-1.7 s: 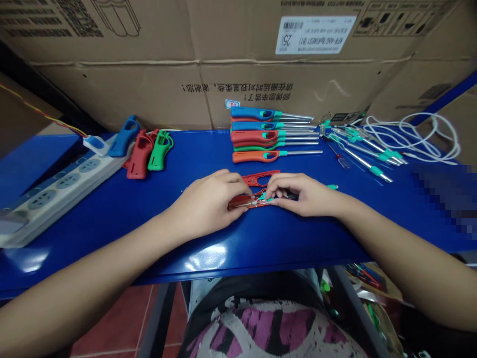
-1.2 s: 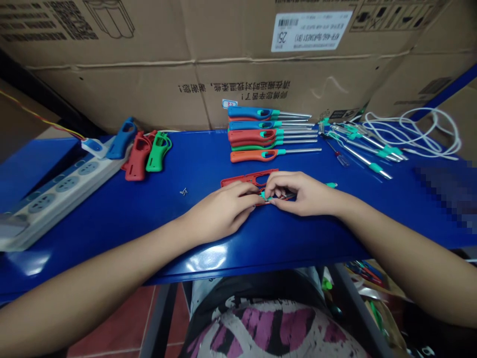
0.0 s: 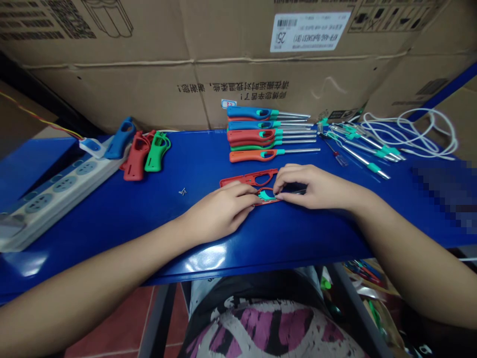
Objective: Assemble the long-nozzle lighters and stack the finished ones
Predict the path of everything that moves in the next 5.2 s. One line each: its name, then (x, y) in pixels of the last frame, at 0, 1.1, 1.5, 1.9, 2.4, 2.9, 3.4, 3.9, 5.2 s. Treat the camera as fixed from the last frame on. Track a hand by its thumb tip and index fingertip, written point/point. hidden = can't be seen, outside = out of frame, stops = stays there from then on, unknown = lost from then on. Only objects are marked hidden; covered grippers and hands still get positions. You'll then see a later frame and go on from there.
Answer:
red long-nozzle lighter: (262, 198) (263, 198) (263, 199) (263, 199) (263, 199) (265, 189) (264, 180) (261, 191) (261, 184)
red lighter cover half: (250, 179) (257, 181) (255, 196) (256, 199) (256, 199) hidden hidden hidden hidden
left hand: (253, 208)/(264, 206) (250, 194)/(254, 177) (245, 207)/(243, 199) (244, 209)/(243, 200) (243, 209)/(244, 198) (249, 198)/(243, 192) (244, 188)/(238, 184) (253, 179)/(251, 201) (249, 194)/(245, 189)
right hand: (280, 196)/(276, 196) (274, 175)/(271, 168) (269, 203)/(262, 188) (268, 206)/(263, 191) (267, 208)/(264, 192) (273, 192)/(270, 190) (275, 184)/(279, 180) (268, 200)/(259, 185) (271, 187)/(264, 179)

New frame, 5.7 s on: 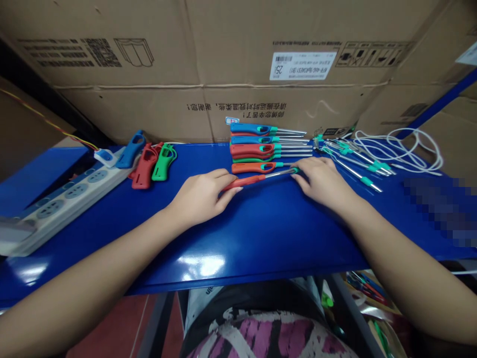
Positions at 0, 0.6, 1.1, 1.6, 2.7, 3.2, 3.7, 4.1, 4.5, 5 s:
red long-nozzle lighter: (257, 179) (257, 196) (260, 198) (260, 200) (277, 206) (268, 214) (267, 213) (273, 202) (277, 203) (279, 203)
small red-handled screwdriver: (332, 171) (332, 171) (332, 171) (332, 171) (332, 160) (212, 186) (211, 185) (264, 160) (279, 170) (276, 173)
green nozzle collar: (295, 170) (276, 189) (273, 197) (273, 198) hidden hidden hidden hidden hidden hidden
left hand: (239, 190)/(237, 187) (254, 193)/(251, 214) (251, 206)/(251, 204) (252, 208)/(253, 201) (249, 221)/(257, 210) (254, 229)/(261, 216) (253, 227)/(261, 217) (251, 213)/(259, 200) (258, 211)/(256, 193) (253, 198)/(253, 197)
right hand: (293, 175)/(289, 170) (277, 190)/(274, 190) (273, 200)/(271, 196) (272, 201)/(269, 199) (320, 162)/(316, 159) (212, 183)/(212, 185) (212, 177)/(213, 180) (272, 145)/(271, 153) (283, 156)/(284, 165) (282, 158)/(281, 166)

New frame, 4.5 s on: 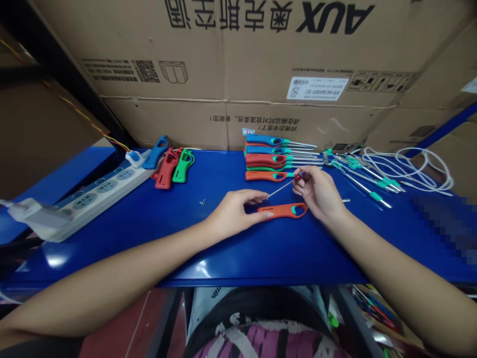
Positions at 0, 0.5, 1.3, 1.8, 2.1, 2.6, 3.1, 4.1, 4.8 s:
small red-handled screwdriver: (294, 179) (290, 182) (292, 182) (291, 186) (290, 185) (287, 187) (283, 190) (281, 194) (278, 193)
left hand: (273, 216)/(270, 199) (269, 203)/(268, 203) (265, 203)/(266, 206) (263, 208)/(264, 211) (264, 209)/(265, 212) (270, 214)/(271, 214) (268, 224)/(273, 208) (270, 227)/(268, 216) (271, 227)/(267, 219)
right hand: (298, 167)/(298, 175) (297, 168)/(295, 176) (296, 167)/(296, 176) (294, 174)/(293, 184) (285, 181)/(288, 167) (283, 188)/(281, 163) (280, 188)/(278, 166) (278, 196)/(273, 175) (278, 196)/(270, 169)

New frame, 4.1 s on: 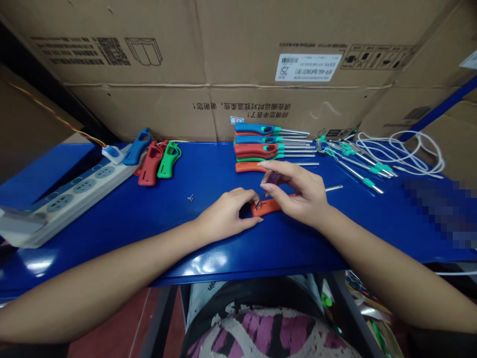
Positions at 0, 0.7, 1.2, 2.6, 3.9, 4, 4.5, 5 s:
small red-handled screwdriver: (268, 186) (265, 185) (257, 187) (263, 187) (263, 186) (261, 187) (263, 187) (265, 185)
right hand: (265, 188)/(258, 166) (265, 188)/(254, 160) (258, 184)/(238, 171) (263, 183)/(250, 171) (267, 181)/(248, 165) (263, 182)/(249, 169) (258, 188)/(250, 181) (258, 186)/(250, 171)

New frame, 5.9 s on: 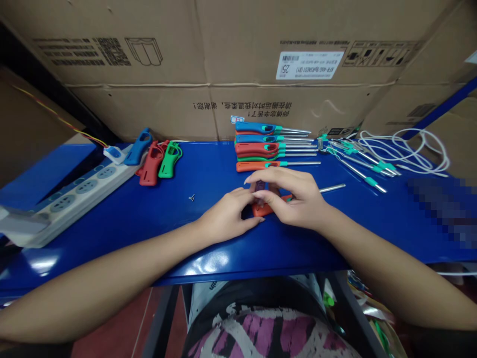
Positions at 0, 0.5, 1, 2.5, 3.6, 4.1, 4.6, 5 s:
red long-nozzle lighter: (276, 204) (275, 204) (273, 203) (270, 176) (269, 161) stops
green lighter shell half: (170, 160) (170, 160) (170, 160) (170, 160) (170, 160) (173, 150) (180, 154) (185, 158)
left hand: (261, 217)/(263, 206) (261, 216)/(260, 210) (262, 215)/(262, 209) (242, 179)/(245, 170) (223, 160)/(214, 147) (176, 163)/(171, 158) unknown
right hand: (259, 191)/(247, 185) (257, 185)/(252, 177) (255, 190)/(249, 182) (317, 177)/(315, 179) (318, 158)/(312, 154) (317, 159)/(310, 156) stops

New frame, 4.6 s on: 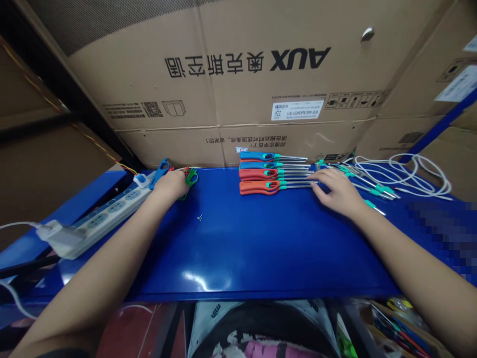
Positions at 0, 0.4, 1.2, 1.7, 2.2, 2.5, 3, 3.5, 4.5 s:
green lighter shell half: (193, 180) (197, 183) (264, 224) (262, 210) (265, 214) (266, 213) (271, 213) stops
green lighter shell half: hidden hidden (265, 227) (260, 218) (273, 230) stops
metal nozzle with green fitting and wires: hidden hidden hidden hidden hidden (361, 195) (353, 187) (349, 188) (356, 183)
right hand: (312, 184)/(306, 181) (312, 185)/(306, 183) (285, 234)/(281, 225) (290, 215)/(292, 215) (284, 227)/(290, 230) (289, 217)/(290, 219) (353, 190)/(349, 189) (356, 195)/(359, 197) (361, 191)/(363, 191)

